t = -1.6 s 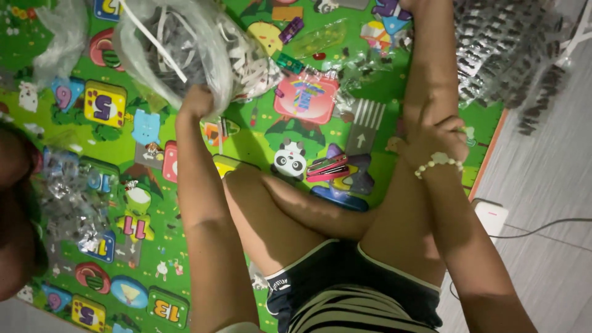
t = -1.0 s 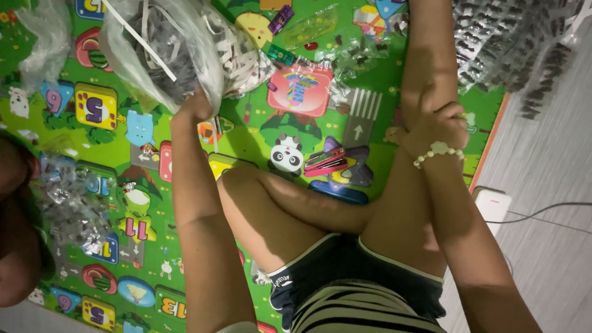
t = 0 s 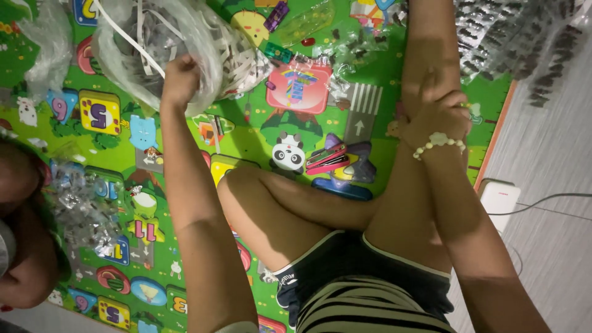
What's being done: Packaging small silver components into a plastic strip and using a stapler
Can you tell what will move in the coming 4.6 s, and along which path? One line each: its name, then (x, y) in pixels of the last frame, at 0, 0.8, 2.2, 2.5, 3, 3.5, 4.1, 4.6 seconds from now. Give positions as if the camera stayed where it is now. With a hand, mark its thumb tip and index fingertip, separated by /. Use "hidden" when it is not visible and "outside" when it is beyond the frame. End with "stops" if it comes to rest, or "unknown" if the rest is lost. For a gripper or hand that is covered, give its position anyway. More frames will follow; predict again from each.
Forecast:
long red and white printed strip: hidden hidden hidden (171, 61) (322, 161) (338, 180) (351, 176) (365, 205)
left hand: (197, 72)/(208, 66) (201, 65)/(204, 61) (187, 67)/(181, 56) (153, 80)/(134, 74) (293, 202)/(297, 210) (335, 242)/(333, 245) (341, 260)/(340, 265) (347, 283)/(350, 291)
right hand: (392, 116)/(433, 69) (399, 113)/(435, 72) (396, 109)/(430, 69) (402, 111)/(429, 69) (320, 183)/(312, 174) (334, 182)/(328, 176) (349, 149)/(345, 145) (395, 108)/(369, 116)

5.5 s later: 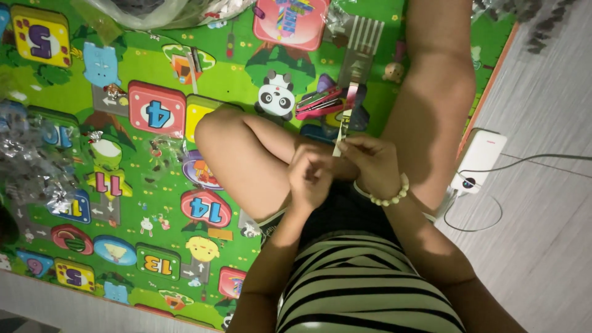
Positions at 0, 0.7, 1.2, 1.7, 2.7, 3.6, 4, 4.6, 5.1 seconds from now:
long red and white printed strip: (350, 104) (371, 84) (405, 51) (403, 52) (375, 86) (370, 88) (360, 76) (346, 74) (343, 72)
small clear packet of dark pieces: hidden hidden hidden (343, 77) (359, 132) (360, 143) (358, 139) stops
left hand: (328, 157)/(332, 156) (363, 94)/(356, 87) (331, 24)/(335, 18) (338, 77)/(338, 66) (358, 133)/(357, 127) (368, 133)/(366, 126) (364, 126)/(363, 119) (350, 113)/(352, 109) (357, 117)/(354, 111)
right hand: (339, 142)/(343, 136) (378, 135)/(377, 131) (400, 112)/(402, 111) (392, 112)/(395, 108) (371, 130)/(373, 126) (365, 137)/(385, 101) (369, 129)/(381, 110) (368, 128)/(381, 116) (366, 128)/(381, 116)

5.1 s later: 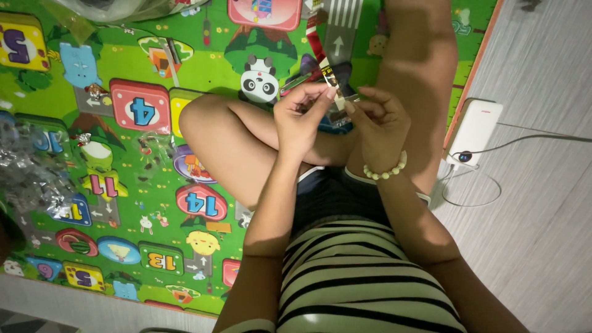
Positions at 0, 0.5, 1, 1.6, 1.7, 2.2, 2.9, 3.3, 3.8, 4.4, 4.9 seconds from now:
long red and white printed strip: (316, 44) (319, 46) (319, 44) (315, 45) (316, 44) (322, 44) (324, 41) (322, 39) (329, 43) (323, 41) (322, 41)
right hand: (347, 103)/(362, 89) (345, 103)/(362, 85) (344, 102)/(359, 87) (352, 100)/(350, 100) (351, 101)/(350, 100) (350, 105)/(349, 103) (348, 107)/(347, 102) (344, 111)/(345, 107) (344, 112)/(344, 111) (342, 108)/(344, 109) (342, 107)/(343, 104)

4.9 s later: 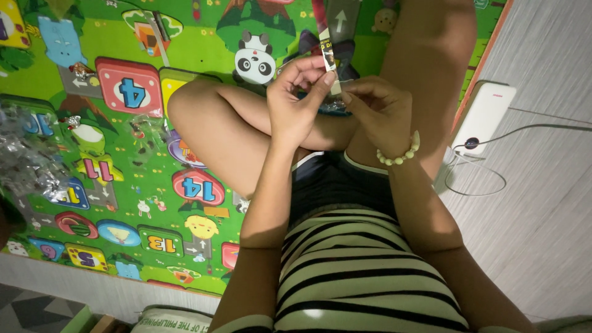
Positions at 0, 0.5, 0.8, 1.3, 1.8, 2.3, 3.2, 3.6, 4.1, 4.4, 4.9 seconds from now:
long red and white printed strip: (321, 19) (325, 23) (351, 28) (351, 20) (348, 22) (349, 23) (340, 28) (349, 29) (348, 28) (373, 14) (378, 13)
pink stapler: hidden hidden (317, 63) (292, 78) (339, 80) (350, 80) (349, 80) (350, 82) (354, 99) (326, 84) (317, 86)
small clear packet of dark pieces: (334, 99) (334, 98) (347, 87) (350, 83) (352, 85) (354, 84) (352, 85) (348, 81) (351, 95) (350, 82) (353, 78)
left hand: (331, 74)/(326, 64) (326, 70)/(326, 57) (324, 78)/(306, 47) (271, 45)/(298, 66) (342, 49)/(327, 82) (344, 51)/(335, 78) (334, 52)/(334, 70) (337, 52)/(323, 75) (347, 80)/(330, 91) (327, 78)/(311, 68) (322, 94)/(323, 75)
right hand: (342, 94)/(343, 90) (346, 90)/(347, 89) (360, 82)/(362, 81) (360, 80)/(363, 79) (356, 80)/(358, 79) (356, 80)/(356, 81) (357, 84)/(364, 74) (361, 80)/(353, 68) (345, 76)/(348, 68) (361, 61)/(362, 59) (360, 76)/(370, 59)

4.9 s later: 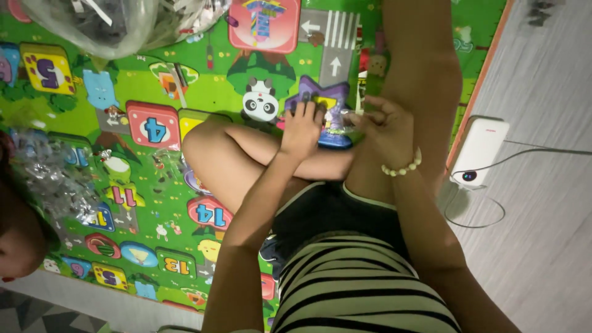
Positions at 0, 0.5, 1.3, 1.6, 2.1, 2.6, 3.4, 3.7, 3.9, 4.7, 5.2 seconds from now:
long red and white printed strip: (364, 63) (387, 65) (368, 81) (364, 74) (362, 79) (357, 85) (339, 85) (331, 79) (331, 77) (342, 73) (336, 75)
small clear packet of dark pieces: (344, 118) (355, 109) (343, 127) (339, 133) (341, 141) (337, 142) (337, 143) (338, 143) (337, 138) stops
small clear packet of dark pieces: hidden hidden (323, 107) (327, 122) (346, 133) (338, 131) (339, 129) (339, 129) (341, 125) stops
left hand: (321, 128)/(321, 112) outside (335, 111)/(331, 99) (332, 120)/(330, 106) (337, 130)/(333, 125) (337, 122)/(334, 116) (341, 116)/(332, 117) (340, 113)/(330, 118) (339, 110)/(329, 116) (338, 108)/(336, 107) (338, 111)/(336, 108)
right hand: (350, 117)/(360, 101) (364, 106)/(362, 106) (340, 124)/(338, 116) (345, 119)/(340, 124) (345, 120)/(342, 131) (342, 130)/(340, 131) (338, 130)/(341, 128) (339, 130)/(340, 127) (341, 127)/(341, 124) (350, 118)/(342, 124) (343, 123)/(342, 123)

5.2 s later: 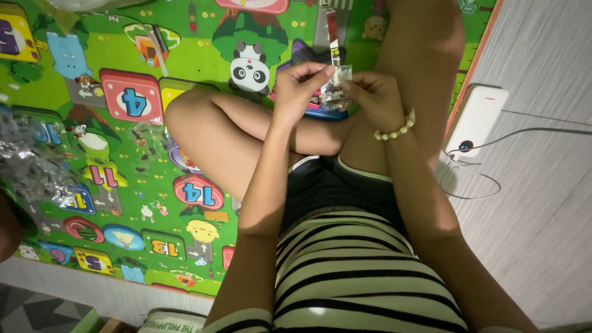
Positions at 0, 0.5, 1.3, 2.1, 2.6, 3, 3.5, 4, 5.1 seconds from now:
pink stapler: (312, 102) (312, 102) (312, 102) (312, 95) (284, 81) (316, 79) (312, 72) (274, 91) (274, 91)
small clear packet of dark pieces: (335, 100) (337, 100) (334, 96) (335, 92) (336, 87) (332, 90) (334, 91) (336, 87) (336, 92)
small clear packet of dark pieces: (339, 82) (340, 84) (340, 79) (341, 76) (341, 74) (339, 75) (339, 77) (342, 71) (341, 76)
left hand: (336, 69)/(333, 67) (337, 75)/(335, 71) (335, 69)/(336, 69) (309, 107)/(304, 69) (267, 53)/(286, 68) (314, 51)/(302, 85) (311, 49)/(303, 80) (318, 60)/(321, 54) (335, 67)/(317, 53)
right hand: (341, 83)/(339, 84) (339, 88)/(335, 86) (340, 81)/(340, 77) (343, 79)/(347, 77) (343, 77)/(346, 76) (341, 79)/(343, 80) (341, 80)/(344, 80) (344, 74)/(345, 74) (343, 75)/(343, 72)

